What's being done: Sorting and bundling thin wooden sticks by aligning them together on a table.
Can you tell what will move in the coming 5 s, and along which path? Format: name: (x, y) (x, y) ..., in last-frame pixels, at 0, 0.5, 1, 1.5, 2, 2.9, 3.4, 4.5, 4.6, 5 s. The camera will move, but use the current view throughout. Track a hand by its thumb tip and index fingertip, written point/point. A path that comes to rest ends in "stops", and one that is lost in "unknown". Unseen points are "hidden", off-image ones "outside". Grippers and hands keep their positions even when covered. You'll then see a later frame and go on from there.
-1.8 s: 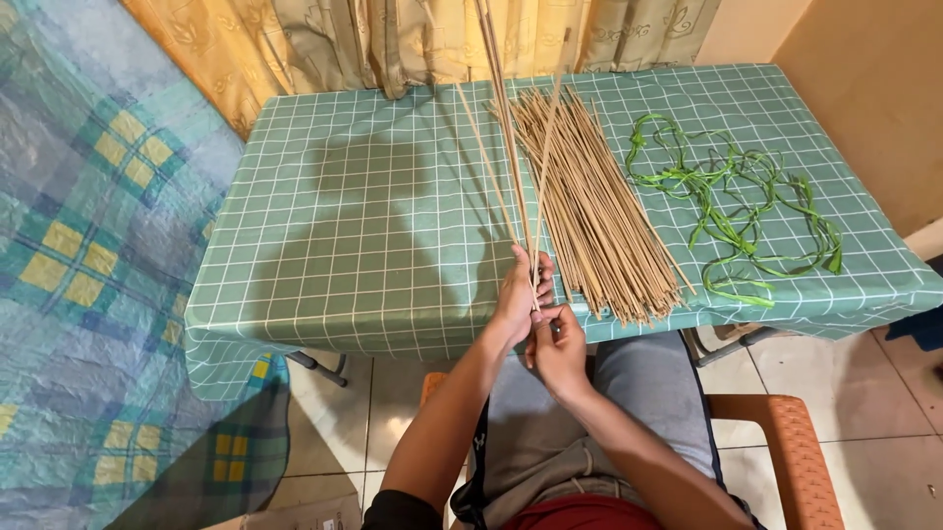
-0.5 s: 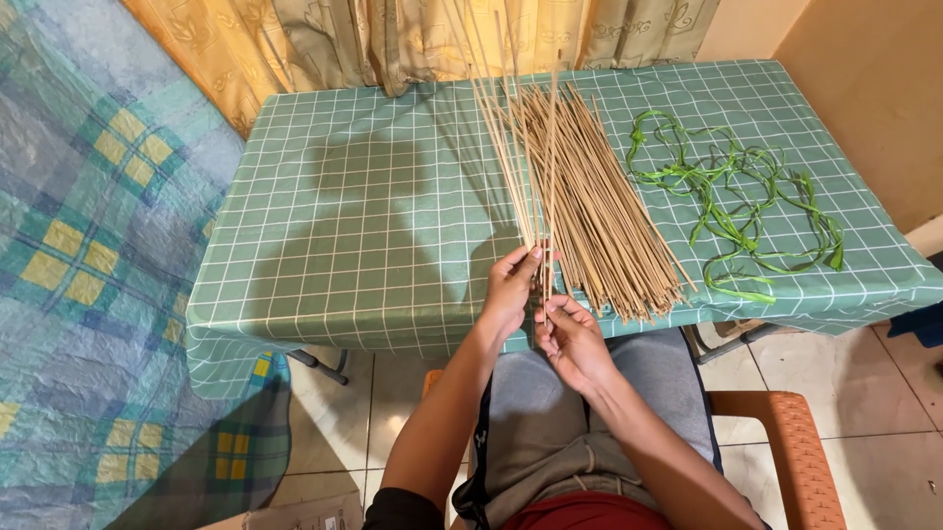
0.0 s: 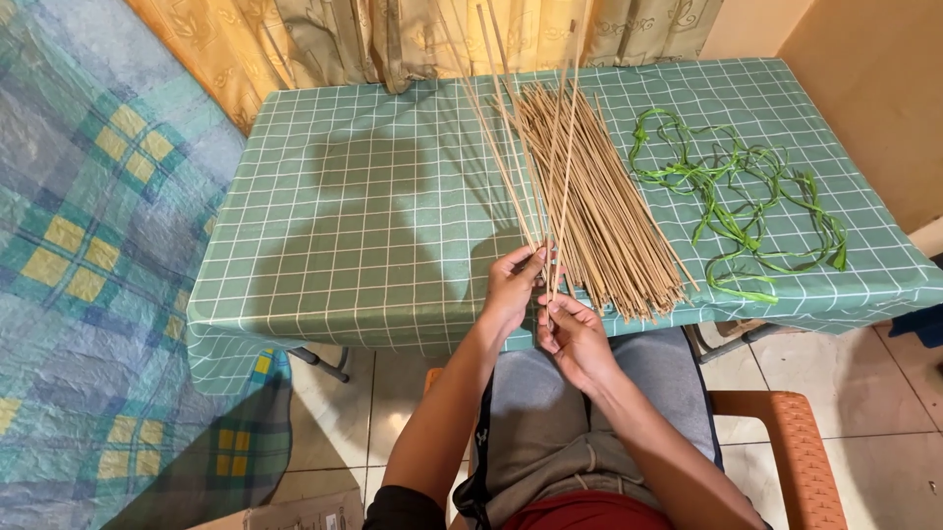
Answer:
bundle of thin wooden sticks: (516, 169) (513, 165) (513, 172) (519, 185) (508, 153) (515, 162) (512, 168) (468, 162) (482, 165) (510, 154)
left hand: (544, 247)/(543, 246) (541, 251)/(546, 247) (523, 245)/(552, 249) (527, 243)/(548, 262) (517, 239)/(534, 269) (523, 239)/(545, 258) (537, 242)/(550, 255) (509, 234)/(526, 247) (504, 236)/(532, 253) (517, 241)/(539, 265)
right hand: (550, 305)/(540, 300) (559, 301)/(548, 297) (552, 311)/(542, 306) (542, 324)/(555, 314) (630, 268)/(641, 265) (636, 253)/(633, 254) (653, 249)/(651, 245) (544, 315)/(556, 297) (545, 315)/(554, 299) (616, 278)/(629, 275)

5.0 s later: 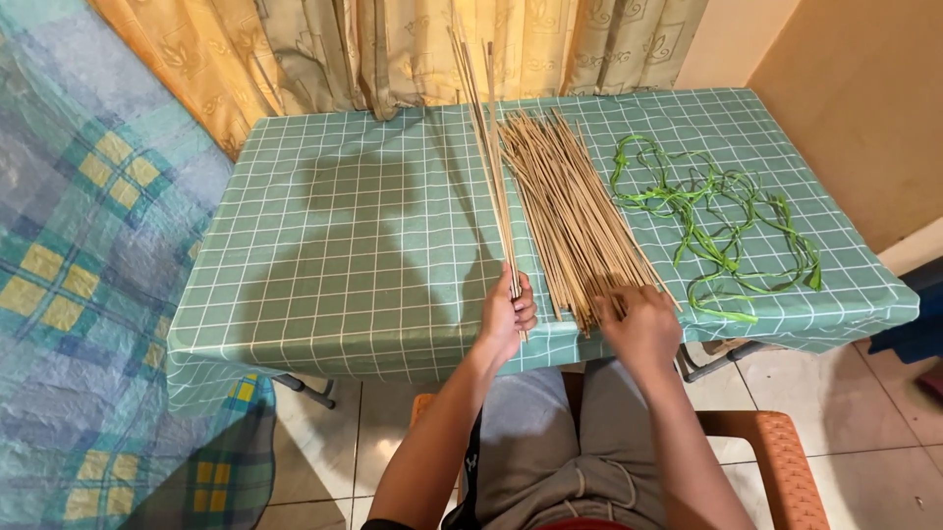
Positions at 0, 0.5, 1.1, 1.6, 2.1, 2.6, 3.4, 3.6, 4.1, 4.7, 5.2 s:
bundle of thin wooden sticks: (495, 180) (504, 187) (516, 184) (505, 189) (505, 191) (511, 186) (502, 194) (502, 192) (515, 192) (500, 191) (523, 194)
thin wooden stick: hidden hidden hidden hidden hidden hidden (615, 245) (614, 238) (617, 195) hidden hidden
left hand: (504, 264)/(526, 287) (511, 264)/(532, 286) (529, 269)/(535, 289) (520, 266)/(534, 281) (503, 264)/(530, 285) (509, 266)/(533, 290) (505, 264)/(529, 287) (505, 263)/(528, 286) (511, 264)/(538, 284) (502, 266)/(528, 297) (510, 265)/(535, 297)
right hand: (602, 299)/(614, 296) (633, 284)/(633, 285) (532, 338)/(540, 329) (527, 366)/(535, 358) (593, 302)/(604, 300) (629, 294)/(627, 275) (695, 282)/(713, 275) (707, 292)/(716, 292) (612, 304)/(617, 310) (524, 338)/(532, 329) (528, 354)/(539, 341)

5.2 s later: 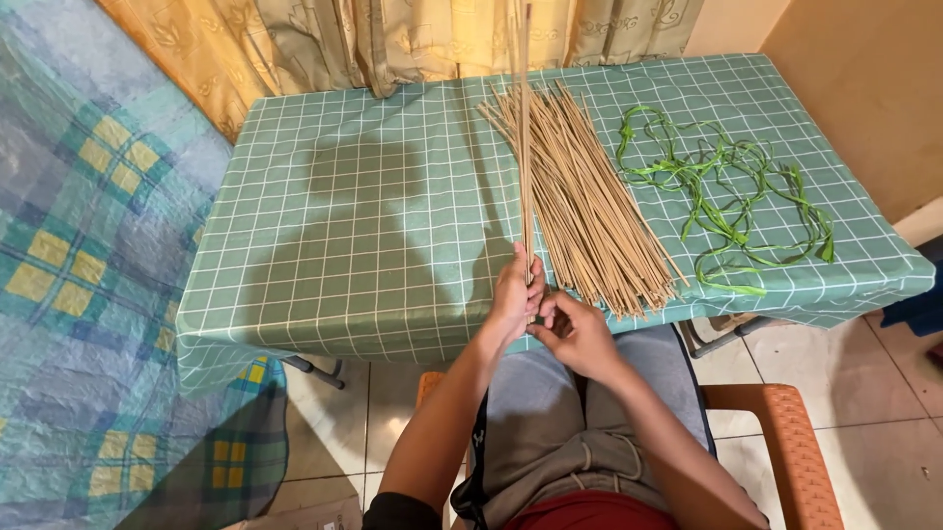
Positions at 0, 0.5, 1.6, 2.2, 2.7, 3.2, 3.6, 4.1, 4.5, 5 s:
bundle of thin wooden sticks: (525, 169) (530, 168) (528, 160) (514, 158) (499, 168) (509, 163) (520, 167) stops
left hand: (513, 243)/(539, 275) (514, 245)/(542, 275) (515, 245)/(543, 271) (520, 243)/(539, 268) (511, 244)/(529, 256) (511, 242)/(535, 261) stops
right hand: (532, 332)/(543, 319) (626, 272)/(641, 264) (642, 262)/(650, 268) (534, 312)/(541, 309) (524, 327)/(531, 313) (532, 320)/(536, 310) (592, 282)/(595, 263) (628, 278)/(631, 277) (628, 275)/(631, 279) (669, 262)/(675, 249)

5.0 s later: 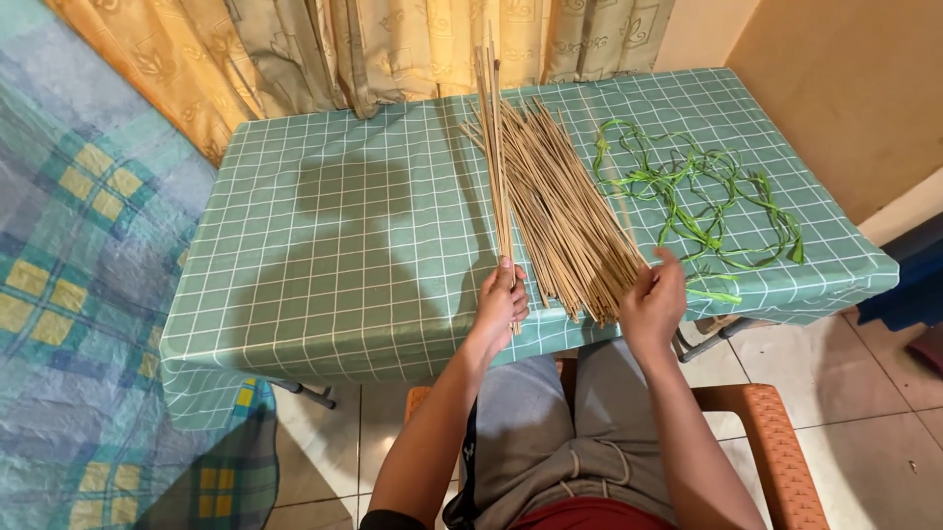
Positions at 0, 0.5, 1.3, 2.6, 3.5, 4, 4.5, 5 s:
bundle of thin wooden sticks: (498, 184) (509, 188) (502, 180) (471, 188) (489, 193) (534, 165) (561, 164) (446, 226)
thin wooden stick: (613, 177) (627, 170) (559, 157) hidden hidden hidden hidden hidden
left hand: (503, 259)/(521, 276) (508, 256)/(528, 273) (503, 259)/(528, 271) (501, 256)/(509, 269) (520, 259)/(518, 297) (544, 280)/(545, 294) (555, 282)/(559, 286) (488, 249)/(509, 267)
right hand: (646, 268)/(651, 255) (650, 263)/(645, 265) (579, 268)/(577, 267) (533, 352)/(538, 339) (540, 331)/(544, 323) (526, 244)/(528, 238) (553, 225)/(543, 226) (520, 320)/(518, 322)

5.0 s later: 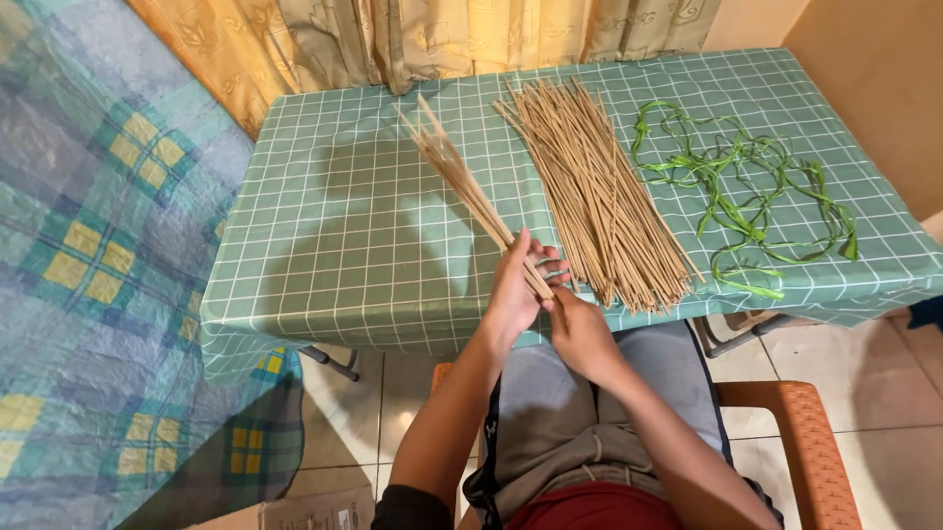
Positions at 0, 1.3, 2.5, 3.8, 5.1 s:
bundle of thin wooden sticks: (479, 203) (518, 178) (525, 189) (497, 188) (539, 178)
left hand: (521, 229)/(541, 248) (517, 170)/(540, 192) (522, 221)/(550, 238) (523, 219)/(534, 240) (531, 225)/(561, 244)
right hand: (549, 302)/(546, 304) (588, 301)/(580, 299) (622, 257)/(626, 257) (550, 316)/(551, 303) (610, 259)/(618, 261)

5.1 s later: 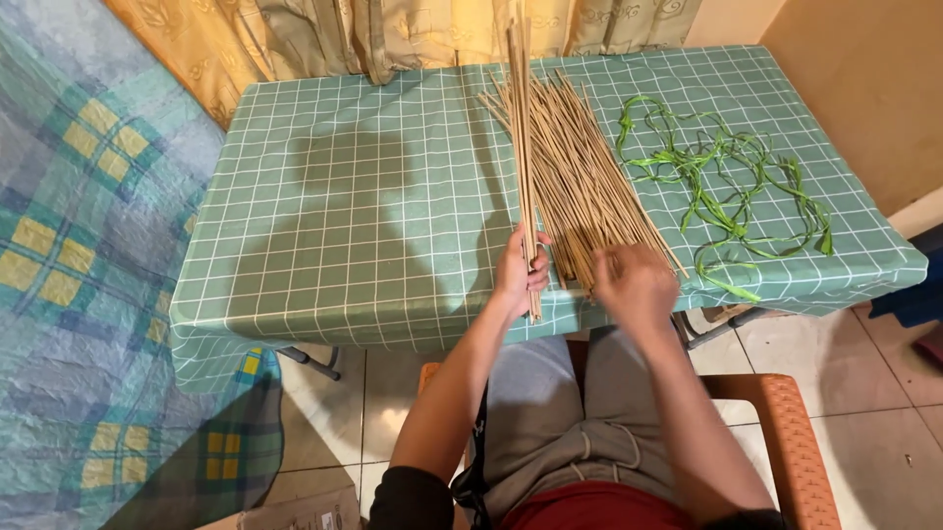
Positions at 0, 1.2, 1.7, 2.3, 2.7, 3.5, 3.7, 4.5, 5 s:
bundle of thin wooden sticks: (526, 174) (524, 169) (508, 179) (506, 183) (509, 180) (523, 179) (519, 178) (504, 181) (506, 181)
left hand: (518, 222)/(547, 241) (540, 225)/(550, 244) (510, 222)/(533, 247) (494, 224)/(529, 248) (495, 225)/(531, 249) (553, 229)/(544, 252) (552, 230)/(541, 255) (502, 223)/(530, 248) (507, 220)/(533, 241)
right hand: (597, 256)/(605, 258) (539, 294)/(541, 293) (542, 355)/(544, 333) (593, 266)/(609, 247) (629, 260)/(625, 234) (542, 311)/(544, 281) (536, 315)/(536, 287) (543, 351)/(554, 333) (534, 331)/(553, 324)

